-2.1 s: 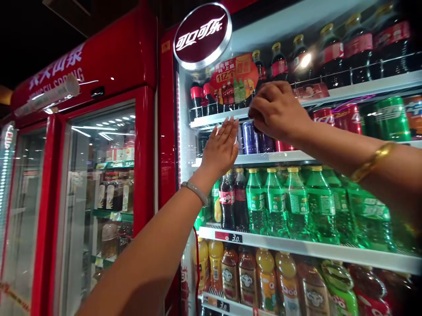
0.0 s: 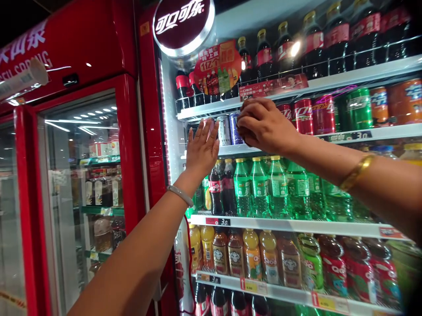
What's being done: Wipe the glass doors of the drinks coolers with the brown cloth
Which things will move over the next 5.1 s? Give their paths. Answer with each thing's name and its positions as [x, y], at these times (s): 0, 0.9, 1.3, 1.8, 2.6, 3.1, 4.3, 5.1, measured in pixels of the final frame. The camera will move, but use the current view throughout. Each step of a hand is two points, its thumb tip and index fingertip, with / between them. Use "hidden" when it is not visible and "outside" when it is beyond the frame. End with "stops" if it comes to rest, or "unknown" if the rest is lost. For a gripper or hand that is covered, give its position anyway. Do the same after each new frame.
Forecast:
brown cloth: [245, 129] [253, 138] [276, 125] [277, 126] [303, 122] [309, 112] [307, 109] [387, 107]
left hand: [216, 142]/[218, 123] [243, 138]/[244, 117] [267, 124]/[269, 98] [270, 128]/[272, 105] [270, 128]/[272, 105] [269, 129]/[271, 105] [269, 129]/[272, 104] [330, 114]/[335, 81]
right hand: [244, 134]/[235, 130] [256, 147]/[247, 143] [278, 128]/[270, 124] [279, 125]/[274, 119] [297, 115]/[294, 109] [309, 110]/[300, 91] [304, 109]/[298, 104] [378, 111]/[369, 105]

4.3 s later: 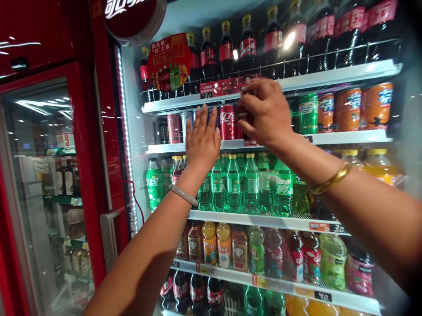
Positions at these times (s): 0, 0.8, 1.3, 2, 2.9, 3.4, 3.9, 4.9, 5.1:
brown cloth: [245, 115] [307, 120] [310, 122] [303, 102] [319, 127] [299, 137] [295, 128] [362, 109] [379, 97]
left hand: [216, 131]/[218, 107] [267, 121]/[272, 89] [268, 123]/[272, 93] [269, 123]/[274, 89] [268, 125]/[267, 94] [270, 124]/[266, 96] [268, 125]/[266, 96] [338, 111]/[344, 73] [336, 109]/[338, 76]
right hand: [242, 115]/[236, 109] [301, 122]/[293, 116] [305, 130]/[300, 120] [296, 88]/[296, 86] [308, 131]/[305, 129] [289, 140]/[285, 137] [288, 130]/[284, 129] [352, 107]/[347, 104] [374, 85]/[365, 86]

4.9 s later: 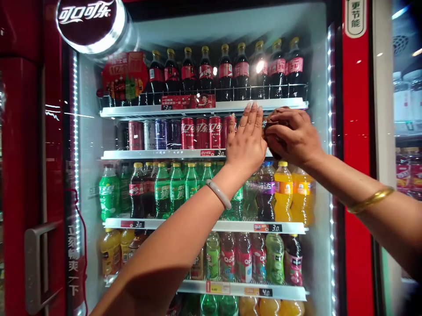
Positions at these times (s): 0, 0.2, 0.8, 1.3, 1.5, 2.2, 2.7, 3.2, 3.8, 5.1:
brown cloth: [273, 134] [284, 126] [298, 130] [300, 135] [284, 140] [306, 149] [314, 178] [310, 190] [317, 214] [232, 195]
left hand: [259, 134]/[260, 107] [259, 132]/[260, 108] [265, 134]/[265, 108] [265, 135]/[264, 109] [264, 139]/[265, 109] [268, 145]/[266, 109] [279, 178]/[277, 153] [282, 188]/[277, 163] [282, 198]/[279, 173] [235, 240]/[232, 204]
right hand: [267, 132]/[265, 129] [279, 118]/[277, 117] [292, 121]/[293, 116] [291, 125]/[292, 120] [277, 132]/[275, 129] [300, 143]/[299, 137] [308, 173]/[309, 165] [301, 188]/[302, 178] [303, 216]/[318, 203] [242, 229]/[235, 197]

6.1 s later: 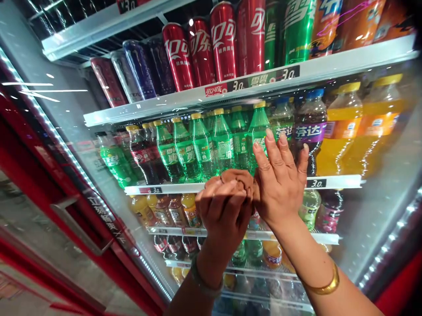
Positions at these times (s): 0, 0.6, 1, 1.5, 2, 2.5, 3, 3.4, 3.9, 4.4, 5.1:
brown cloth: [237, 183] [233, 189] [237, 164] [222, 158] [199, 147] [202, 166] [194, 173] [217, 208] [225, 220] [228, 220] [196, 214]
left hand: [246, 195]/[247, 193] [240, 201]/[237, 199] [245, 181]/[242, 172] [232, 174]/[227, 170] [208, 157]/[202, 149] [207, 172]/[202, 169] [198, 180]/[194, 177] [214, 214]/[217, 214] [225, 225]/[228, 226] [228, 227]/[229, 229] [199, 220]/[196, 220]
right hand: [256, 171]/[255, 144] [256, 170]/[251, 146] [253, 172]/[252, 146] [248, 172]/[249, 148] [252, 177]/[250, 152] [252, 175]/[251, 153] [249, 186]/[251, 166] [247, 187]/[249, 166] [250, 191]/[247, 173] [242, 211]/[233, 197] [241, 212]/[233, 199]

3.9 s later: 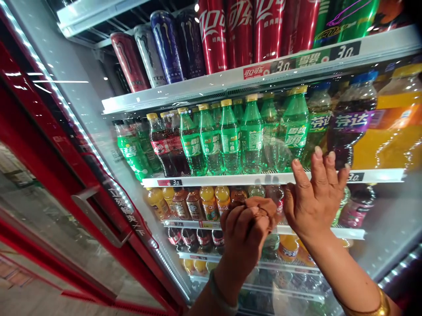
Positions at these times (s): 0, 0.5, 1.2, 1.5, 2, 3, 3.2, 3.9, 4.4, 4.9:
brown cloth: [260, 212] [262, 212] [227, 205] [254, 203] [239, 195] [232, 201] [251, 222] [226, 222] [240, 226] [232, 207]
left hand: [259, 217]/[266, 218] [261, 219]/[266, 221] [230, 212]/[230, 211] [258, 213]/[261, 212] [238, 204]/[238, 202] [233, 210]/[233, 208] [252, 233]/[253, 232] [223, 225]/[225, 225] [236, 232]/[239, 233] [228, 215]/[227, 215]
right hand: [287, 183]/[297, 161] [276, 203]/[274, 187] [272, 204]/[273, 190] [273, 205]/[274, 191] [271, 204]/[273, 189] [257, 215]/[256, 202] [260, 217]/[256, 203] [256, 217]/[256, 205] stops

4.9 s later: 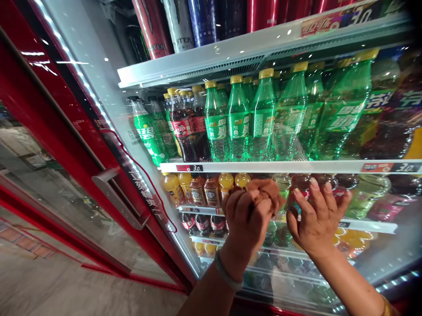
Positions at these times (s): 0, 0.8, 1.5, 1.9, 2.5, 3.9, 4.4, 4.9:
brown cloth: [265, 195] [232, 201] [249, 214] [222, 197] [199, 200] [214, 218] [213, 218] [195, 219]
left hand: [258, 203]/[262, 203] [234, 206]/[233, 206] [245, 217]/[249, 218] [225, 204]/[225, 203] [202, 208]/[199, 205] [211, 221]/[211, 220] [208, 224]/[206, 224] [195, 220]/[192, 219]
right hand: [287, 207]/[296, 193] [287, 207]/[295, 193] [285, 209]/[294, 192] [265, 204]/[270, 185] [243, 201]/[240, 188] [231, 208]/[224, 196] stops

